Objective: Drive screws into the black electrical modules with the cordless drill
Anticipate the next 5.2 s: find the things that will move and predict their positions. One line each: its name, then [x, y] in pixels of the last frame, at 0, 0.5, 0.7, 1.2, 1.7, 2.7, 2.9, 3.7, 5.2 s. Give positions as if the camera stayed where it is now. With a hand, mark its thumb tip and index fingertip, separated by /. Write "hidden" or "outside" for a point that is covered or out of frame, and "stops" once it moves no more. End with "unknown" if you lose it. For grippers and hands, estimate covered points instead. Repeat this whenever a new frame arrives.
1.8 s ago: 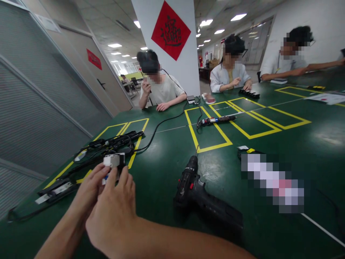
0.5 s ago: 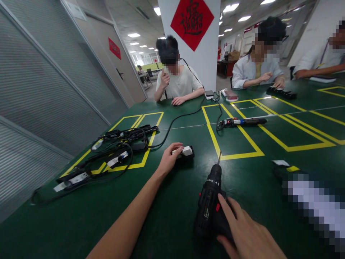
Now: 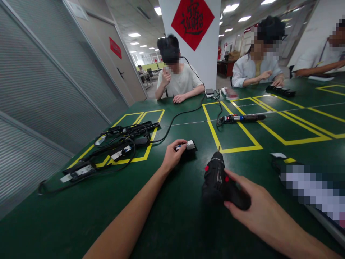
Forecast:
black cordless drill: [220, 186] [264, 173] [260, 177] [257, 180] [254, 182] [252, 182] [250, 182] hidden [253, 189]
small black and white electrical module: [187, 147] [192, 150] [192, 150] [194, 150] stops
left hand: [186, 145]/[188, 144] [194, 154]/[196, 149] [193, 154]/[195, 148] [194, 155]/[196, 150] [193, 157]/[196, 149] [194, 155]/[194, 155] [194, 156]/[195, 154] [193, 154]/[191, 141] [196, 155]/[194, 146]
right hand: [231, 200]/[224, 169] [251, 175]/[241, 174] [246, 180]/[243, 185] [245, 185]/[246, 199] [242, 190]/[246, 205] [242, 188]/[244, 205] [241, 188]/[243, 204] unknown

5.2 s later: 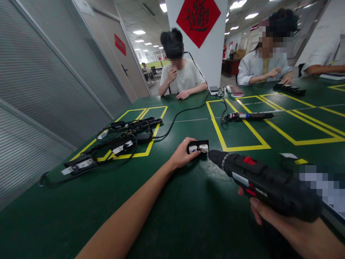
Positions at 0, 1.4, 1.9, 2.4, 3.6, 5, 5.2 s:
black cordless drill: [263, 190] hidden [255, 194] [258, 192] [265, 190] stops

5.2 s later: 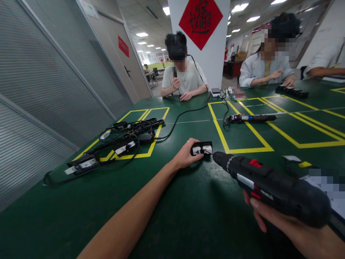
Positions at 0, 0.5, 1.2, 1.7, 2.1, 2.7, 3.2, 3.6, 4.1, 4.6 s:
right hand: [242, 191]/[247, 207] [254, 197]/[263, 223] [253, 196]/[259, 218] [254, 194]/[262, 223] [255, 197]/[264, 225] [253, 196]/[263, 224] [253, 195]/[260, 220] [251, 199]/[261, 224] [253, 196]/[260, 222] [254, 199]/[265, 228]

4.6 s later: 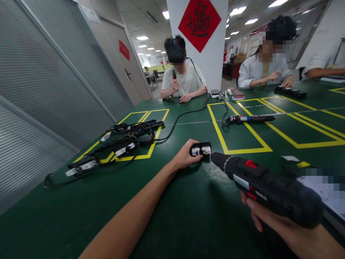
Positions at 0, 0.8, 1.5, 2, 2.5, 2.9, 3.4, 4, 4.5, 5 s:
right hand: [251, 199]/[262, 228] [248, 198]/[258, 225] [250, 197]/[261, 228] [250, 197]/[260, 226] [251, 198]/[261, 226] [251, 197]/[263, 226] [250, 195]/[261, 228] [252, 197]/[258, 224] [251, 193]/[260, 222] [251, 194]/[255, 216]

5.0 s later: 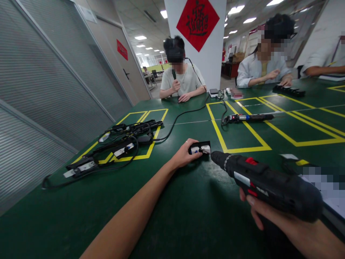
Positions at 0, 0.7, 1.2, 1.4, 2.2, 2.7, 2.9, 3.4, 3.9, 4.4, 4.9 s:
right hand: [250, 193]/[254, 215] [242, 190]/[246, 204] [249, 193]/[249, 207] [247, 193]/[244, 202] [257, 197]/[256, 204] unknown

